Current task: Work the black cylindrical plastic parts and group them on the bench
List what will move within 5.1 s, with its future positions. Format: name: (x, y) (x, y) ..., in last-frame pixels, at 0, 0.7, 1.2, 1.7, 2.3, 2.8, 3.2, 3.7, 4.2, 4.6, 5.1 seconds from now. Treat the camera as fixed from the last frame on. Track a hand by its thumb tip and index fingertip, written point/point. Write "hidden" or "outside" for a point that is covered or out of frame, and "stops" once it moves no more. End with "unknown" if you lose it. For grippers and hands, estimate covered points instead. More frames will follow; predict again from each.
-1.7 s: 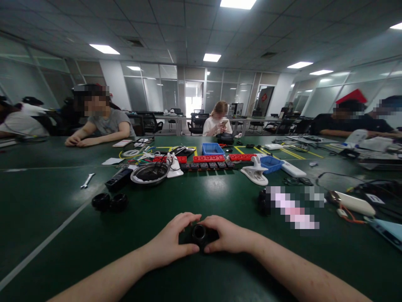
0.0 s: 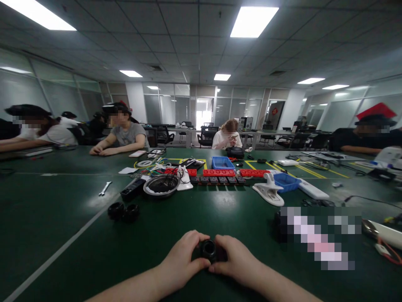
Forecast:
black plastic ring nut: (208, 253) (207, 250) (208, 253) (209, 251) (209, 254) (211, 260) (210, 255) (210, 257) (212, 259) (212, 255) (210, 255)
left hand: (206, 262)/(210, 242) (208, 266)/(205, 243) (203, 266)/(213, 240) (205, 264)/(210, 243) (207, 270)/(205, 248) (206, 275)/(214, 250) (206, 269)/(209, 247) (208, 271)/(208, 250) (206, 273)/(214, 250) (205, 267)/(212, 246) (206, 264)/(209, 248)
right hand: (210, 270)/(215, 256) (208, 264)/(215, 257) (216, 273)/(209, 253) (208, 276)/(209, 249) (206, 274)/(214, 258) (219, 284)/(213, 260) (207, 287)/(212, 254) (205, 281)/(215, 257) (219, 282)/(216, 260) (216, 286)/(210, 250) (206, 276)/(214, 255)

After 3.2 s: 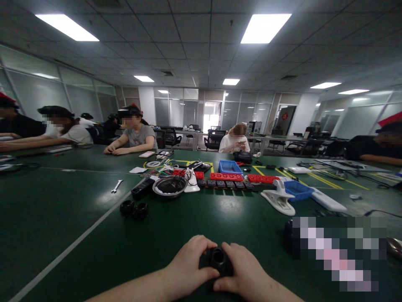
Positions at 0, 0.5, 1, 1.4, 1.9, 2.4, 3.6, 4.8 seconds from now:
right hand: (215, 293)/(219, 260) (212, 287)/(222, 263) (226, 290)/(224, 266) (223, 293)/(218, 255) (214, 282)/(222, 261) (227, 283)/(227, 270) (217, 294)/(221, 260) (220, 286)/(222, 262)

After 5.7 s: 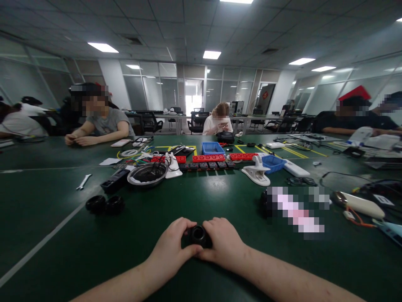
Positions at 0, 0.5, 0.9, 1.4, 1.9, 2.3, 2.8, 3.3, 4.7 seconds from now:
black threaded plastic cylinder: (197, 233) (199, 241) (198, 235) (197, 234) (174, 236) (65, 249) (78, 229) stops
black plastic ring nut: (197, 237) (199, 244) (199, 238) (197, 237) (207, 224) (206, 230) (202, 235) (203, 232) (43, 223)
left hand: (198, 246)/(197, 230) (196, 254)/(203, 235) (199, 250)/(195, 228) (200, 249)/(195, 240) (181, 251)/(175, 235) (76, 253)/(68, 242) (75, 235)/(57, 217) (190, 249)/(194, 215) (57, 225)/(44, 212)
right hand: (196, 254)/(204, 237) (206, 262)/(205, 242) (194, 266)/(206, 234) (190, 254)/(195, 232) (205, 225)/(203, 210) (204, 231)/(202, 211) (204, 227)/(203, 208) (213, 211)/(215, 215) (210, 215)/(209, 207)

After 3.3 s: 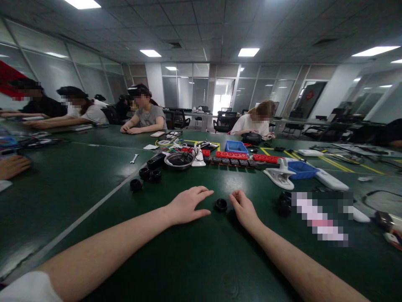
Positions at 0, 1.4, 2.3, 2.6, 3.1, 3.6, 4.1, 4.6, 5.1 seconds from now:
black plastic ring nut: (220, 205) (120, 176) (135, 183) stops
black cylindrical plastic fitting with collar: (285, 200) (285, 200) (285, 200) (281, 196) (274, 191) (220, 206) stops
left hand: (209, 213)/(215, 192) (127, 179)/(121, 169) (129, 177)/(115, 162) (157, 199)/(155, 174) (224, 224)/(227, 192) (208, 183)/(203, 176) (218, 204)/(217, 183) (221, 216)/(220, 200) (215, 213)/(223, 198)
right hand: (230, 194)/(231, 199) (227, 197)/(226, 193) (235, 194)/(229, 206) (261, 171)/(273, 154) (267, 190)/(271, 189) (227, 193)/(222, 188) (228, 201)/(226, 185) (218, 218)/(222, 210) (224, 219)/(219, 206)

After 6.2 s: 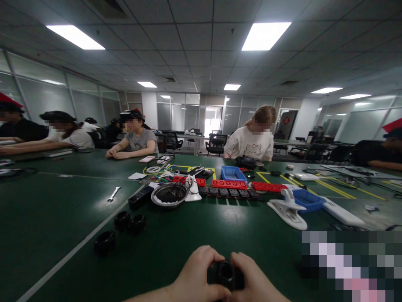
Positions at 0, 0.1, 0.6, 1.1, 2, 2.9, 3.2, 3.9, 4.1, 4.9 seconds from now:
left hand: (228, 301)/(222, 267) (225, 296)/(219, 265) (228, 300)/(231, 266) (228, 291)/(225, 260) (227, 301)/(231, 268) outside/(232, 273) (226, 299)/(226, 267) (226, 292)/(228, 264) (224, 294)/(234, 264) (225, 301)/(233, 272)
right hand: (225, 301)/(231, 278) (223, 291)/(229, 275) (236, 301)/(225, 277) (222, 295)/(224, 270) outside/(221, 278) outside/(232, 285) (223, 301)/(228, 278) outside/(227, 274) outside/(225, 278) outside/(228, 284)

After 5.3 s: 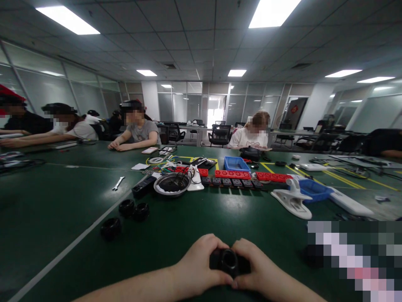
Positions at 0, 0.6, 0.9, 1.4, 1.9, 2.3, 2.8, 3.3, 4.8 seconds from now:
black cylindrical plastic fitting with collar: (229, 260) (229, 259) (227, 254) (228, 259) (227, 255) (231, 259) (227, 260) (228, 260) (227, 252)
left hand: (233, 287)/(227, 255) (231, 284)/(232, 253) (229, 279)/(223, 249) (231, 285)/(230, 254) (229, 276)/(230, 248) (233, 283)/(228, 253) (232, 287)/(229, 255) (232, 283)/(232, 253) (230, 273)/(225, 247)
right hand: (229, 290)/(233, 268) (236, 282)/(231, 266) (222, 275)/(231, 261) (231, 283)/(235, 268) (225, 277)/(225, 256) (226, 278)/(234, 266) (228, 285)/(232, 268) (231, 283)/(227, 264) (225, 271)/(231, 258)

